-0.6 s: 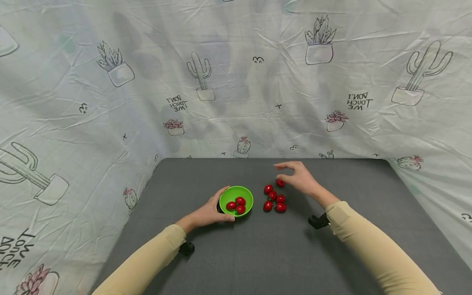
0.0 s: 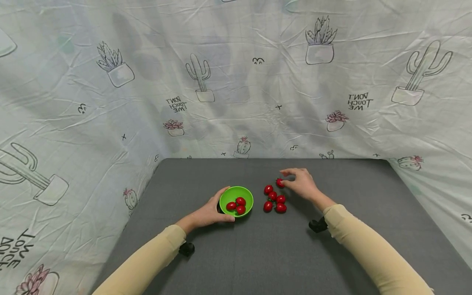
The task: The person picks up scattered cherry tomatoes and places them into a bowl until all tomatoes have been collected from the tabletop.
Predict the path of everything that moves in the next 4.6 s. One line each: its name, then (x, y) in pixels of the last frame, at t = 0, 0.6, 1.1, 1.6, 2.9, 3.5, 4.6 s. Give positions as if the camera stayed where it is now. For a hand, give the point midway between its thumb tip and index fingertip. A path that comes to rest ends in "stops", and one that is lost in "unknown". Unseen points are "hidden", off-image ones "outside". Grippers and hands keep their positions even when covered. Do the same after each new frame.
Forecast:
red cherry tomato: (280, 183) (280, 183) (279, 180) (279, 180) (281, 174) (270, 172) (251, 182)
right hand: (280, 178) (278, 180) (276, 180) (276, 180) (278, 174) (266, 172) (248, 183)

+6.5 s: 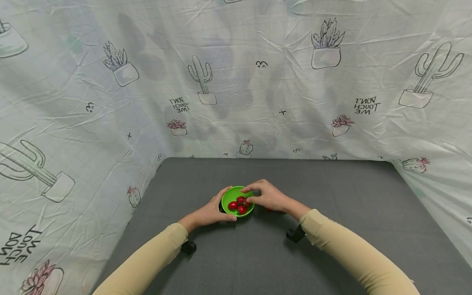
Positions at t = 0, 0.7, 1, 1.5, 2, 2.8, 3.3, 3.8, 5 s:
right hand: (242, 197) (247, 191) (252, 187) (264, 185) (274, 187) (285, 195) (283, 200) stops

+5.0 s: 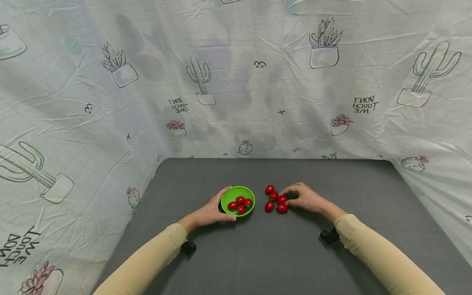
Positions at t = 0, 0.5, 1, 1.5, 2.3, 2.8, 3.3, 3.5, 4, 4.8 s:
red cherry tomato: (282, 199) (284, 198) (281, 191) (273, 185) (253, 181) (244, 184) (238, 189) (236, 190) (232, 195) (233, 195)
right hand: (281, 201) (283, 199) (279, 192) (271, 186) (250, 182) (241, 185) (235, 190) (234, 191) (233, 191) (241, 185)

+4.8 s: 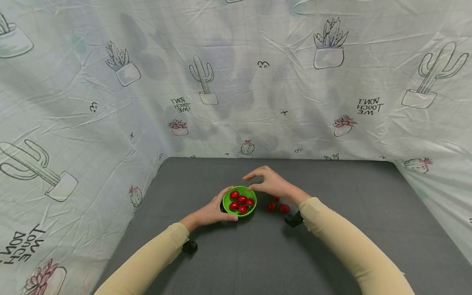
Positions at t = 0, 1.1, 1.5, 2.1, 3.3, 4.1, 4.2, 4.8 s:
right hand: (244, 185) (270, 188) (277, 191) (282, 201) (282, 211) stops

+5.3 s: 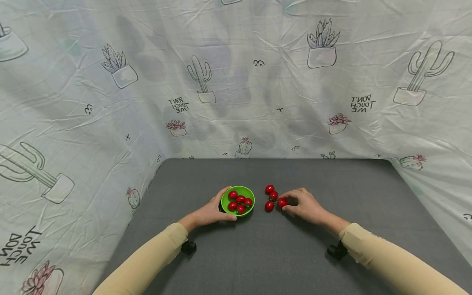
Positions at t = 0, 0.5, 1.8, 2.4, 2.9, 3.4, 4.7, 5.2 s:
red cherry tomato: (282, 202) (277, 193) (256, 180) (249, 178) (244, 182) (244, 188) (246, 195) (246, 195)
right hand: (280, 204) (274, 194) (252, 182) (246, 179) (240, 184) (240, 189) (247, 186) (256, 180)

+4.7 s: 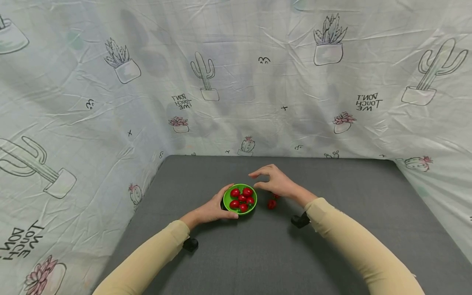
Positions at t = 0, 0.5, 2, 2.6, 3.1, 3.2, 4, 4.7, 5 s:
red cherry tomato: hidden (272, 188) (272, 188) (272, 188) (272, 186) (271, 186) (272, 180) (269, 175) (265, 176)
right hand: (250, 182) (259, 177) (270, 184) (270, 187) (269, 185) (269, 185) (270, 181) (266, 176) (262, 178)

